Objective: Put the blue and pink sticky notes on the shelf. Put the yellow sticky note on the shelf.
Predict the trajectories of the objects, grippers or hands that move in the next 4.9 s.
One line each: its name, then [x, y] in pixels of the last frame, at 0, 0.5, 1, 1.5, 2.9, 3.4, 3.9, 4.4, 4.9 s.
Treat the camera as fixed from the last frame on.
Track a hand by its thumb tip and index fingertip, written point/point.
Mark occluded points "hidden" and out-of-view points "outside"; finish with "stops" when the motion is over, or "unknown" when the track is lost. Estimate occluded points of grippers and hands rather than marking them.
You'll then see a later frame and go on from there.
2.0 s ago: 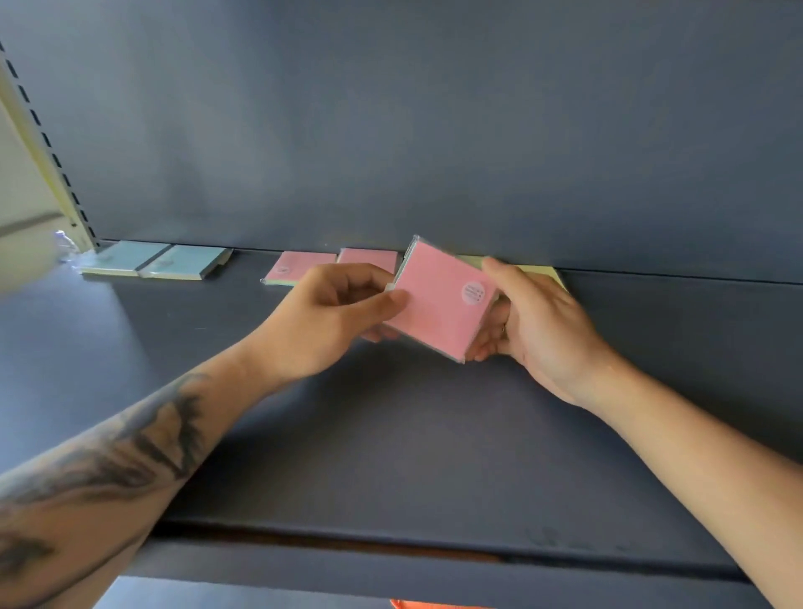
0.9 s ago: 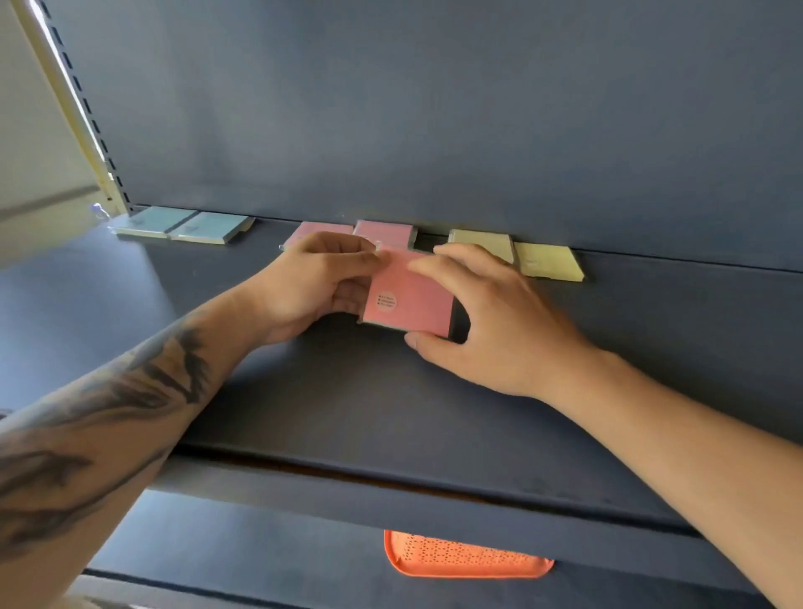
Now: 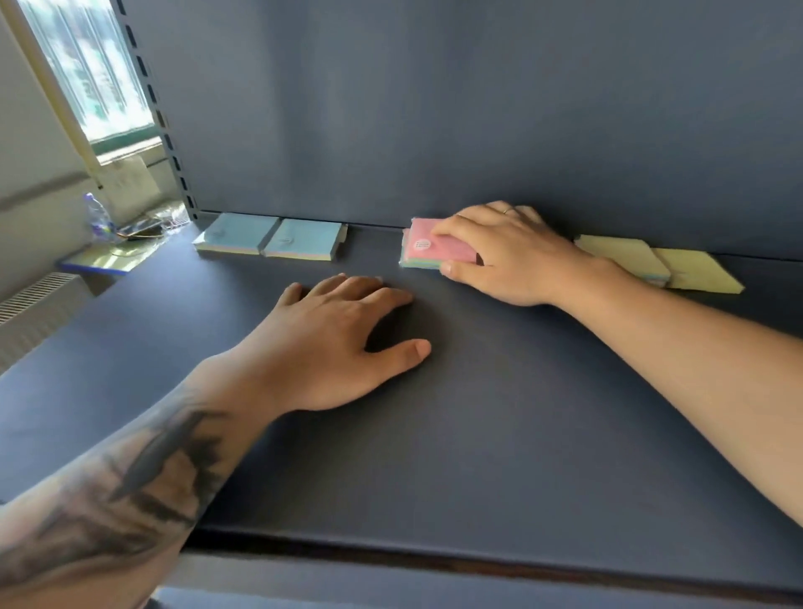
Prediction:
left hand: [429, 337]/[412, 291] [431, 340]/[414, 292] [461, 360]/[435, 311] outside outside outside outside outside unknown
right hand: [445, 263]/[438, 228] [439, 262]/[435, 224] [557, 322]/[564, 258] outside outside outside outside outside unknown

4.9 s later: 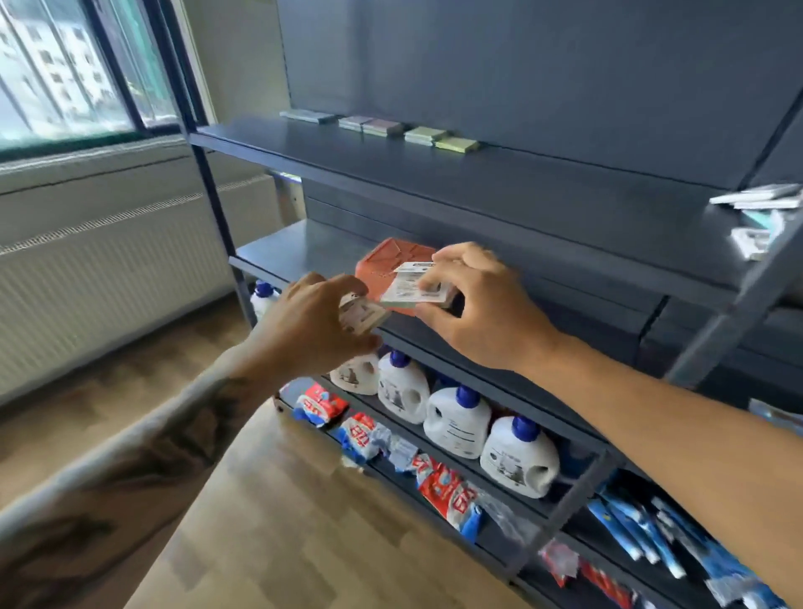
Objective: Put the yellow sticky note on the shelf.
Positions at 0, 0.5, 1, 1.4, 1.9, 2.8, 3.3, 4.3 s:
yellow sticky note pack: [361, 314] [244, 211] [302, 132] [337, 135] [328, 138] [331, 119] [342, 109] [456, 136]
yellow sticky note pack: [418, 286] [274, 188] [352, 148] [386, 157] [389, 158] stops
left hand: [383, 339]/[369, 287] [258, 227]/[249, 196] [307, 146]/[310, 123] [334, 144]/[352, 131] [316, 143]/[335, 131] [325, 102]/[336, 105] [338, 103]/[346, 115] [402, 148]/[409, 145]
right hand: [421, 311]/[424, 290] [273, 199]/[279, 193] [341, 148]/[346, 145] [366, 153]/[368, 146] [329, 146]/[337, 136] [336, 117]/[346, 110] [328, 119]/[349, 80] [447, 146]/[456, 135]

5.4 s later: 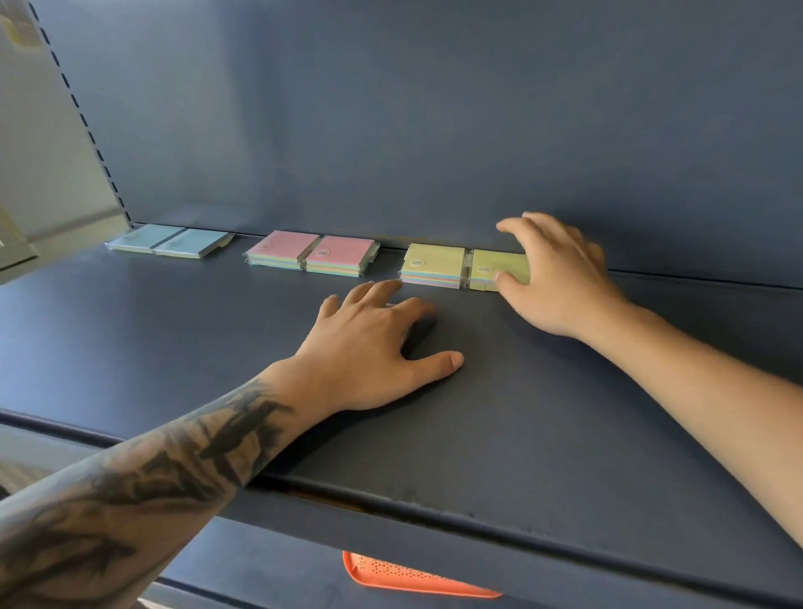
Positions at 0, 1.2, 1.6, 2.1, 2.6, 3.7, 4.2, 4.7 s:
yellow sticky note pack: hidden [393, 283] [390, 265] [396, 301] [422, 257] [436, 254] stops
left hand: [464, 357]/[441, 309] [347, 275]/[353, 284] [349, 275]/[362, 282] [368, 281]/[372, 296] [357, 269]/[370, 279] [376, 319]/[374, 301] outside/[634, 516] unknown
right hand: [496, 275]/[499, 232] [402, 281]/[408, 289] [370, 302]/[384, 293] [385, 345]/[397, 298] [400, 294]/[413, 246] [422, 281]/[439, 228] outside/[795, 498] unknown

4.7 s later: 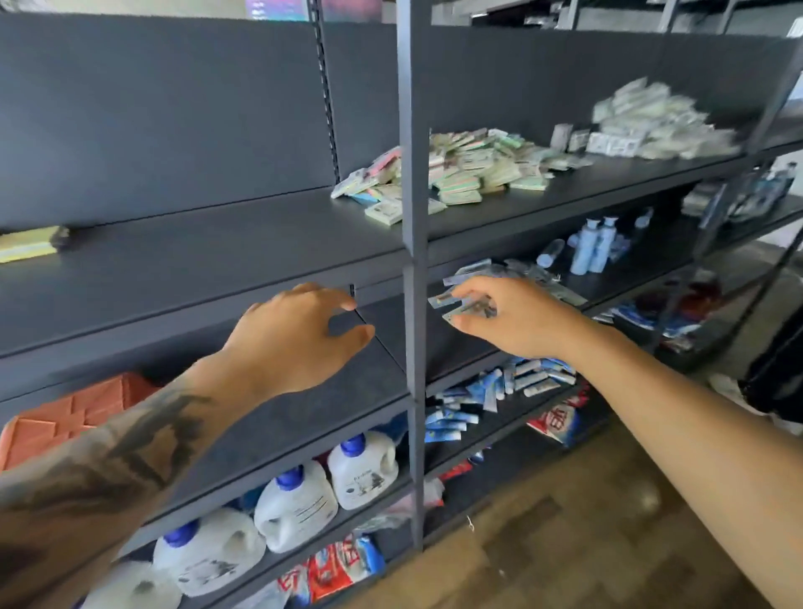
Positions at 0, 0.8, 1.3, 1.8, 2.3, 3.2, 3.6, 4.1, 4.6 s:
yellow sticky note pack: hidden [397, 206] [397, 206] [404, 212] [427, 219] [432, 268] [362, 335] [31, 578] outside
yellow sticky note pack: [389, 211] [389, 211] [389, 211] [413, 216] [437, 214] [444, 221] [433, 279] [149, 444] outside
left hand: [377, 325]/[361, 303] [487, 229]/[466, 211] [459, 211]/[420, 180] [458, 214]/[435, 211] [468, 214]/[453, 205] [485, 259]/[445, 228] [426, 329]/[379, 292] [133, 587]/[35, 560] outside
right hand: [452, 318]/[451, 294] [475, 202]/[468, 193] [453, 204]/[432, 194] [463, 206]/[459, 208] [474, 210]/[472, 201] [476, 222]/[456, 207] [467, 287]/[436, 267] [176, 484]/[136, 425] outside

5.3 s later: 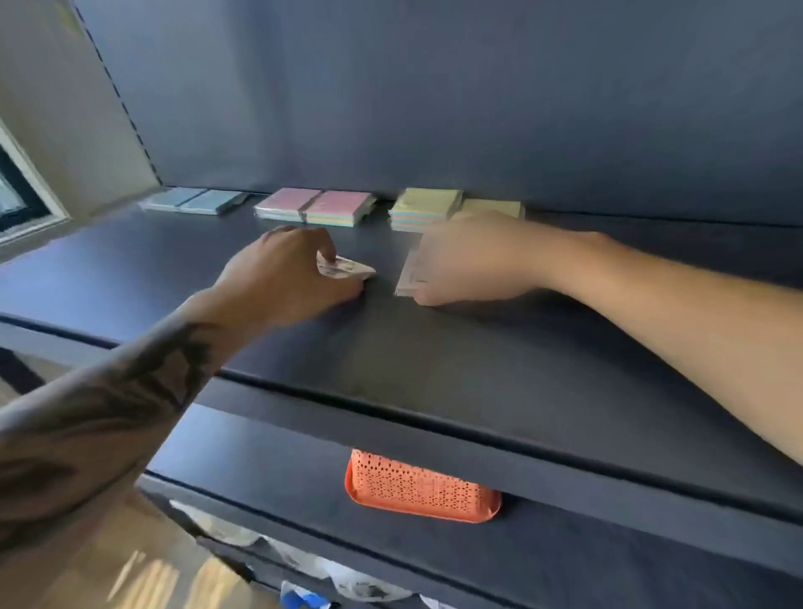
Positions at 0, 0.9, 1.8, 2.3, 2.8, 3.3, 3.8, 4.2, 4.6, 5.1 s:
yellow sticky note pack: [343, 266] [338, 240] [325, 229] [398, 223] [496, 205] [487, 206] stops
yellow sticky note pack: [419, 272] hidden [332, 214] [332, 214] [332, 214] [332, 214] [329, 235] [318, 227] [330, 220] [331, 214]
left hand: [364, 280]/[338, 261] [309, 240]/[305, 253] [307, 191]/[317, 201] [368, 184]/[371, 201] [374, 259]/[387, 241] [374, 259]/[387, 242] [373, 272]/[399, 233] [364, 258]/[372, 249] [362, 236]/[371, 225] [353, 205]/[358, 216]
right hand: [414, 301]/[421, 265] [335, 216]/[335, 226] [284, 268]/[298, 187] [368, 260]/[373, 203] [475, 227]/[486, 198] [471, 214]/[475, 189] [375, 291]/[399, 262] [391, 243]/[388, 247] [393, 247]/[408, 235] [371, 261]/[410, 179]

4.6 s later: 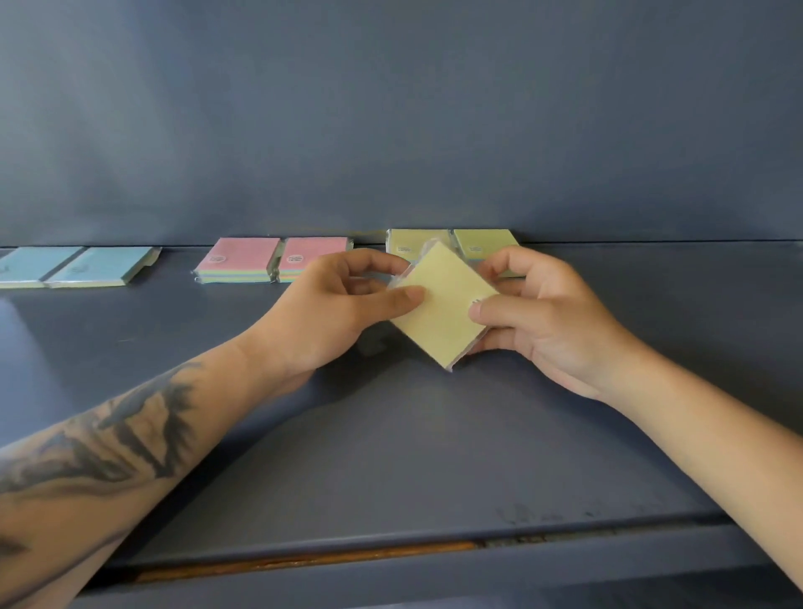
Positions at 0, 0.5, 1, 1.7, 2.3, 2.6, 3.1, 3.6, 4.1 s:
yellow sticky note pack: [443, 304] [427, 292] [438, 318] [423, 230] [419, 237] [419, 239] [424, 240] [424, 240] hidden
left hand: [420, 304]/[409, 286] [392, 266]/[399, 279] [415, 308]/[424, 316] [405, 315]/[389, 301] [412, 338]/[399, 302] [411, 340]/[395, 305] [450, 415]/[392, 359] outside outside
right hand: [472, 315]/[472, 296] [450, 336]/[468, 233] [434, 374]/[448, 316] [415, 265]/[414, 222] [412, 261]/[412, 231] [404, 269]/[409, 229] [462, 359]/[459, 303] outside outside

